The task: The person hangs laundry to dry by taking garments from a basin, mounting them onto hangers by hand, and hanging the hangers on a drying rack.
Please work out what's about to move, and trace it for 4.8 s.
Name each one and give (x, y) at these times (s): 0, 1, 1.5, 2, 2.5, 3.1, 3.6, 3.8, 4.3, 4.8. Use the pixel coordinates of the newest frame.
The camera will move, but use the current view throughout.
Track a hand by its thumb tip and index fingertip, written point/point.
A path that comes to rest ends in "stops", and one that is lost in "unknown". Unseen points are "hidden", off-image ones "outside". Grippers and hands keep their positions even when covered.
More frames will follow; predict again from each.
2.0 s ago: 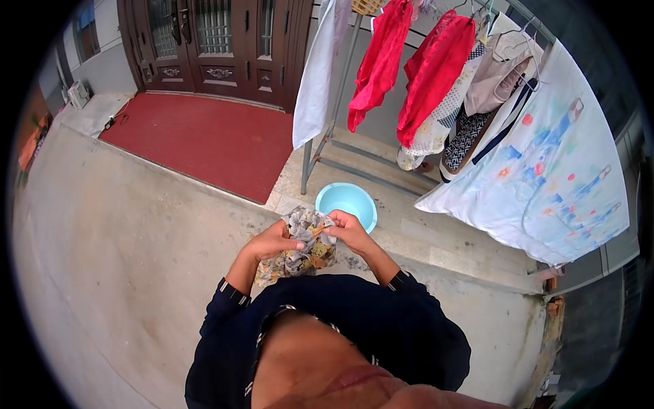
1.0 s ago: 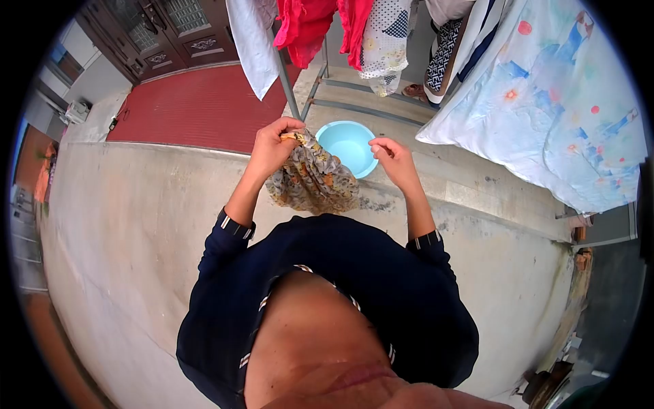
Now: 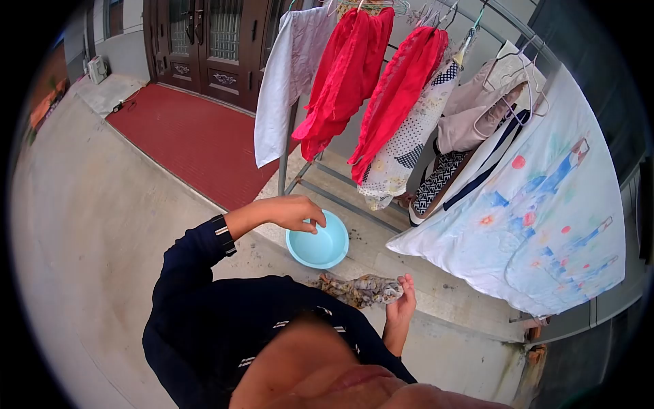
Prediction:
yellow and grey floral pants: (360, 289) (339, 279) (331, 278) (328, 298) (328, 296) (245, 257) (228, 255) (232, 259) (245, 274) (244, 240)
pale pink wire hanger: hidden outside outside (236, 119) (261, 231) (241, 225) (221, 223) (237, 243) (268, 256) (256, 204)
left hand: (314, 232)/(322, 226) outside outside (221, 101)/(226, 94) (235, 230)/(245, 226) (212, 218)/(214, 219) (200, 217)/(202, 218) (212, 233)/(212, 233) (254, 251)/(252, 251) (258, 185)/(257, 189)
right hand: (405, 283)/(408, 276) (367, 273)/(374, 268) (349, 274)/(357, 267) (353, 310)/(357, 291) (358, 277)/(356, 282) (279, 235)/(280, 234) (301, 266)/(305, 258) (305, 263)/(310, 255) (303, 266)/(306, 253) (299, 267)/(300, 262)

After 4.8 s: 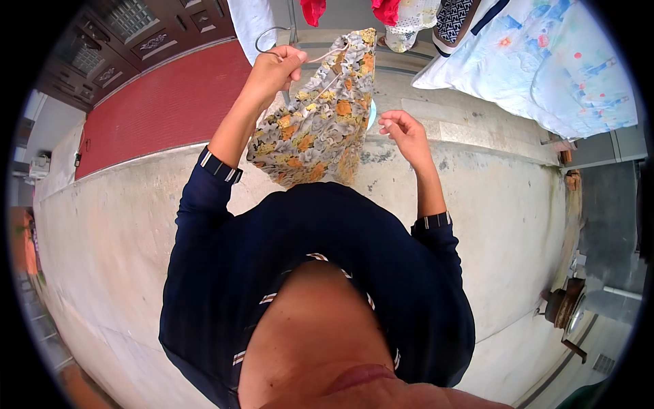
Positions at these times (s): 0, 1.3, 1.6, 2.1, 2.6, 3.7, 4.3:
yellow and grey floral pants: (319, 123) (332, 122) (337, 124) (345, 131) (317, 126) (285, 130) (300, 154)
pale pink wire hanger: (312, 77) (344, 90) (350, 89) (346, 114) (309, 101) (285, 90) (300, 103)
left hand: (304, 56)/(303, 62) (327, 87)/(332, 94) (331, 83)/(335, 91) (331, 115)/(330, 119) (306, 84)/(311, 92) (288, 62)/(289, 65) (310, 63)/(315, 59)
right hand: (386, 122)/(383, 118) (379, 98)/(376, 105) (364, 109)/(371, 118) (410, 97)/(416, 93) (401, 97)/(404, 91) (335, 133)/(329, 129) (311, 147)/(317, 135)

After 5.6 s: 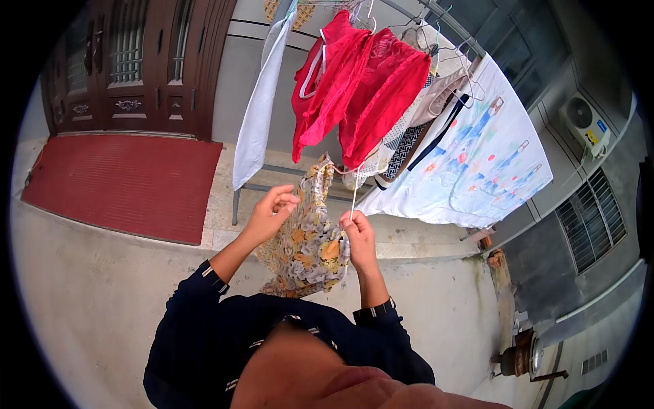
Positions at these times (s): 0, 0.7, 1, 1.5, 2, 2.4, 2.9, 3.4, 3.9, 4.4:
yellow and grey floral pants: (307, 240) (366, 234) (399, 210) (380, 146) (375, 95) (373, 75) (411, 133) (399, 131) (372, 84) (387, 70)
pale pink wire hanger: (350, 189) (445, 118) (471, 82) (439, 44) (416, 6) outside (480, 59) (417, 33) outside (394, 10)
left hand: (291, 208)/(291, 189) (194, 285)/(196, 281) (201, 286)/(204, 283) (235, 272)/(237, 269) (235, 265)/(236, 263) (204, 249)/(205, 248) (224, 214)/(226, 213) (246, 229)/(248, 227) (216, 256)/(216, 254) (217, 262)/(216, 260)
right hand: (345, 220)/(341, 221) (501, 183)/(479, 181) (507, 136)/(488, 128) (453, 61)/(439, 57) (422, 14)/(411, 14) outside (515, 103)/(498, 93) (447, 55)/(432, 54) (406, 0)/(399, 1) (410, 23)/(414, 20)

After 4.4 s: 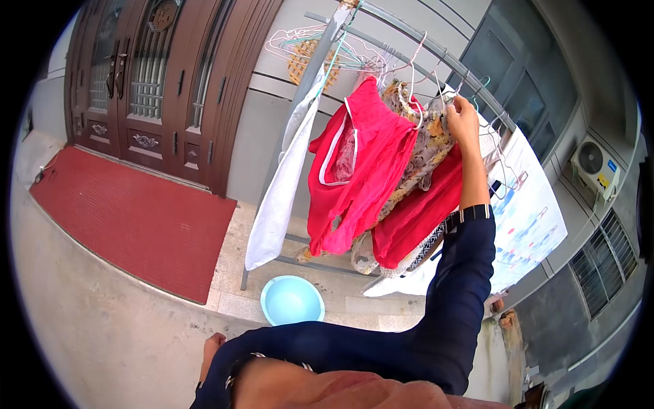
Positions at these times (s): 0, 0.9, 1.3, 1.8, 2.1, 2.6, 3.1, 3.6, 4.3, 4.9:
yellow and grey floral pants: (421, 158) (373, 217) (385, 191) (396, 177) (386, 207) (405, 201) stops
pale pink wire hanger: (434, 87) (421, 90) (430, 93) (428, 90) hidden hidden hidden hidden (417, 92) hidden
white polka-dot patterned shirt on a teal hanger: (366, 256) (366, 256) (366, 256) (366, 256) (366, 256) (366, 256) (366, 256) (366, 256) (433, 207) (450, 209)
left hand: (223, 340)/(222, 338) (222, 342)/(221, 341) (223, 339)/(222, 339) (232, 341)/(231, 340) (229, 340)/(227, 341) (216, 357)/(215, 356) (241, 335)/(241, 334) (280, 363)/(279, 363) (284, 364)/(283, 364) (287, 362)/(286, 363)
right hand: (451, 105)/(454, 99) (385, 94)/(383, 86) (444, 110)/(448, 113) (441, 100)/(443, 97) (434, 104)/(435, 104) (346, 268)/(351, 261) (357, 307)/(357, 304) (462, 209)/(463, 200) (477, 142)/(473, 138) (500, 167)/(502, 168)

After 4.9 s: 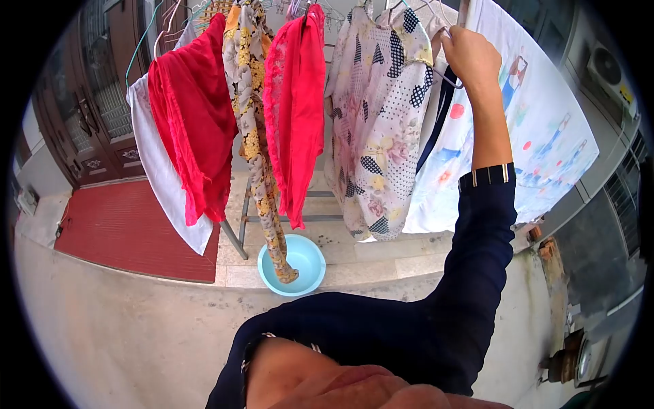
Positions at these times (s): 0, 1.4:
left hand: (263, 333)/(264, 333) (260, 370)/(261, 371)
right hand: (447, 36)/(454, 39) (308, 303)/(309, 305)

